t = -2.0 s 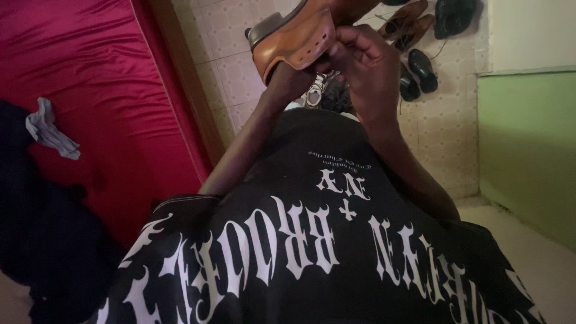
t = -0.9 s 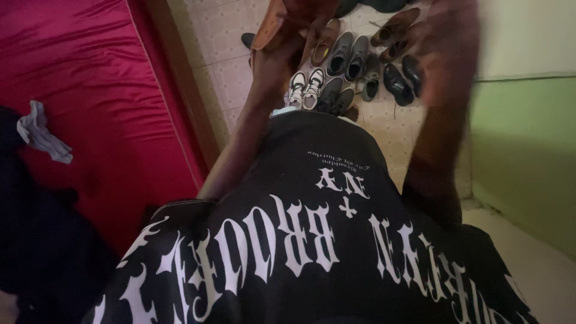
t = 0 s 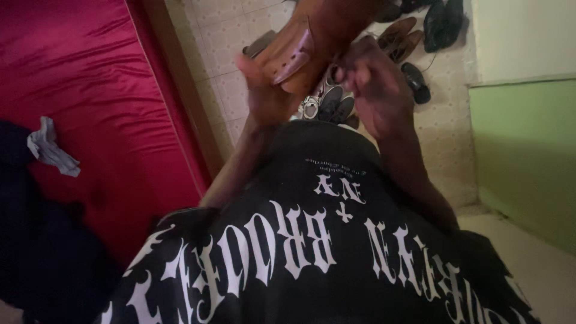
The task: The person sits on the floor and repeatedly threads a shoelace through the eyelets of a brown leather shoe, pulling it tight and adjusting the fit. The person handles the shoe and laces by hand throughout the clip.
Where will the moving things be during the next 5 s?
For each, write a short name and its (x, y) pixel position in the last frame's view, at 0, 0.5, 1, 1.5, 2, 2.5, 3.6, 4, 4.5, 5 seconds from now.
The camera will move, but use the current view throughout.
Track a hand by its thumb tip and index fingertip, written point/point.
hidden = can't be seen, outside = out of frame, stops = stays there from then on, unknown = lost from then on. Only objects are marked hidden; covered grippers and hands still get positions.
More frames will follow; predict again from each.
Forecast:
brown leather dress shoe: (311, 40) (306, 23) (291, 3) outside outside outside (250, 14) (262, 28) (346, 75) (330, 57)
dark brown shoelace: (331, 67) (346, 28) (381, 9) outside outside (389, 1) (408, 1) (414, 34) (358, 53) (313, 70)
left hand: (275, 46)/(305, 37) (304, 22)/(308, 4) (269, 3)/outside outside outside outside (232, 9)/outside (255, 20)/(267, 24) (323, 79)/(333, 68) (297, 46)/(311, 45)
right hand: (366, 75)/(351, 74) (383, 56)/(378, 66) (476, 16)/(475, 19) outside/(539, 28) outside/(539, 20) outside/(537, 20) (558, 7)/(529, 14) (573, 51)/(545, 50) (517, 100)/(506, 97) (494, 93)/(488, 84)

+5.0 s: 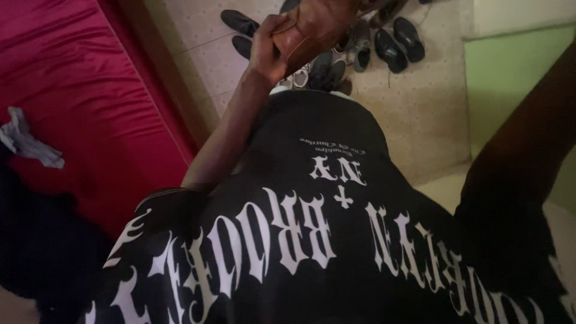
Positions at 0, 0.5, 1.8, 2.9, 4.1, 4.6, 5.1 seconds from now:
brown leather dress shoe: (320, 25) (304, 6) (307, 13) (315, 19) (316, 20) (326, 23) (322, 24)
dark brown shoelace: (301, 43) (428, 62) hidden hidden hidden hidden (306, 17)
left hand: (281, 16)/(296, 13) (270, 3)/outside (291, 7)/(323, 7) (290, 6)/outside (295, 9)/(335, 13) outside outside/(327, 17)
right hand: (506, 53)/(500, 42) (472, 84)/(462, 64) outside outside outside (315, 10)/(317, 0) (327, 24)/(327, 13)

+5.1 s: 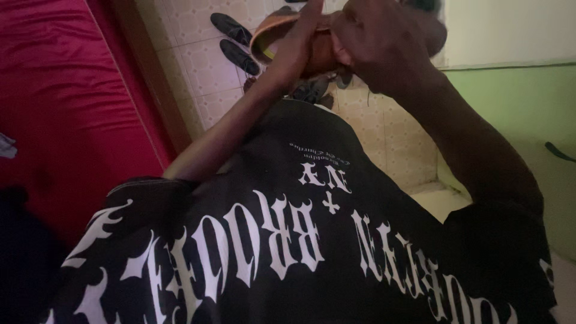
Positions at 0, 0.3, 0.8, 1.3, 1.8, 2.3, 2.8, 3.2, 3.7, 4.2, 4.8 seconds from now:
brown leather dress shoe: (335, 40) (343, 38) (335, 7) outside outside outside outside outside outside outside (327, 3)
dark brown shoelace: (324, 31) (322, 37) (336, 20) (344, 9) (335, 9) (343, 22) (345, 2) (357, 10) (351, 16) (385, 31) (357, 17)
left hand: (309, 5)/(340, 36) (321, 6)/(351, 21) outside/(336, 18) outside outside outside outside outside outside outside outside
right hand: (342, 42)/(344, 31) (339, 42)/(344, 28) (335, 29)/(342, 21) (349, 39)/(353, 30) (470, 88)/(461, 86) (434, 75)/(430, 75) (351, 23)/(359, 23) (395, 52)/(401, 50) (399, 37)/(397, 30) (510, 46)/(499, 44) (361, 27)/(366, 25)

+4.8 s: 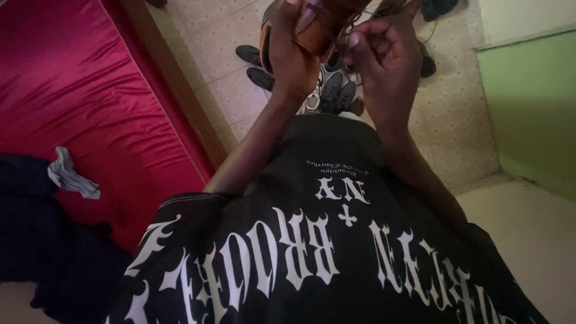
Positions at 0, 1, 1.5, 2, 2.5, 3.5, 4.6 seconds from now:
brown leather dress shoe: (320, 20) (293, 30) (297, 18) (295, 10) (317, 4) (318, 17) (331, 7)
dark brown shoelace: (349, 27) (339, 27) (359, 65) (387, 117) (347, 13) (360, 20) (365, 20)
left hand: (287, 6)/(317, 3) (308, 31)/outside (291, 16)/outside (276, 2)/outside (313, 7)/outside (328, 17)/(354, 31) (312, 11)/outside
right hand: (355, 35)/(360, 32) (342, 39)/(351, 28) (367, 91)/(363, 85) (413, 162)/(411, 157) (347, 31)/(353, 24) (350, 34)/(349, 25) (417, 39)/(419, 19)

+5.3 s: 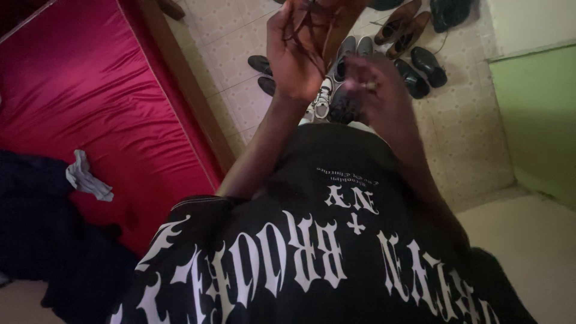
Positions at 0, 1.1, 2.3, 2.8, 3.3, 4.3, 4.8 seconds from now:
brown leather dress shoe: (322, 20) (305, 30) (276, 56) (263, 59) (271, 60) (266, 60) (303, 37)
dark brown shoelace: (311, 45) (441, 9) hidden hidden hidden hidden (334, 44)
left hand: (282, 13)/(312, 1) (275, 15)/(301, 12) (290, 26)/(310, 37) (292, 29)/(311, 44) (303, 29)/(319, 45) (300, 26)/(319, 31) (275, 18)/(292, 44)
right hand: (349, 85)/(350, 65) (562, 83)/(559, 36) unknown

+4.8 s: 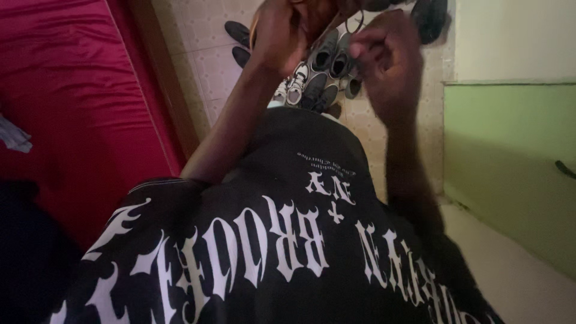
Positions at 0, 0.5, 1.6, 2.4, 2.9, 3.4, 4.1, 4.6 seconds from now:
brown leather dress shoe: (315, 13) outside (326, 5) (320, 1) outside outside (331, 13) (325, 12)
dark brown shoelace: (353, 27) (364, 16) (350, 10) (358, 18) (380, 13) (393, 9) (380, 14) (371, 18)
left hand: outside/(302, 18) outside outside (345, 0)/(352, 31) outside/(361, 38) (366, 3)/(364, 31) (344, 6)/outside outside/(362, 30)
right hand: (348, 44)/(356, 34) (350, 38)/(360, 29) (441, 45)/(429, 36) (360, 30)/(355, 24) (371, 32)/(366, 28) (382, 27)/(374, 24) (372, 30)/(370, 27) (373, 25)/(370, 31)

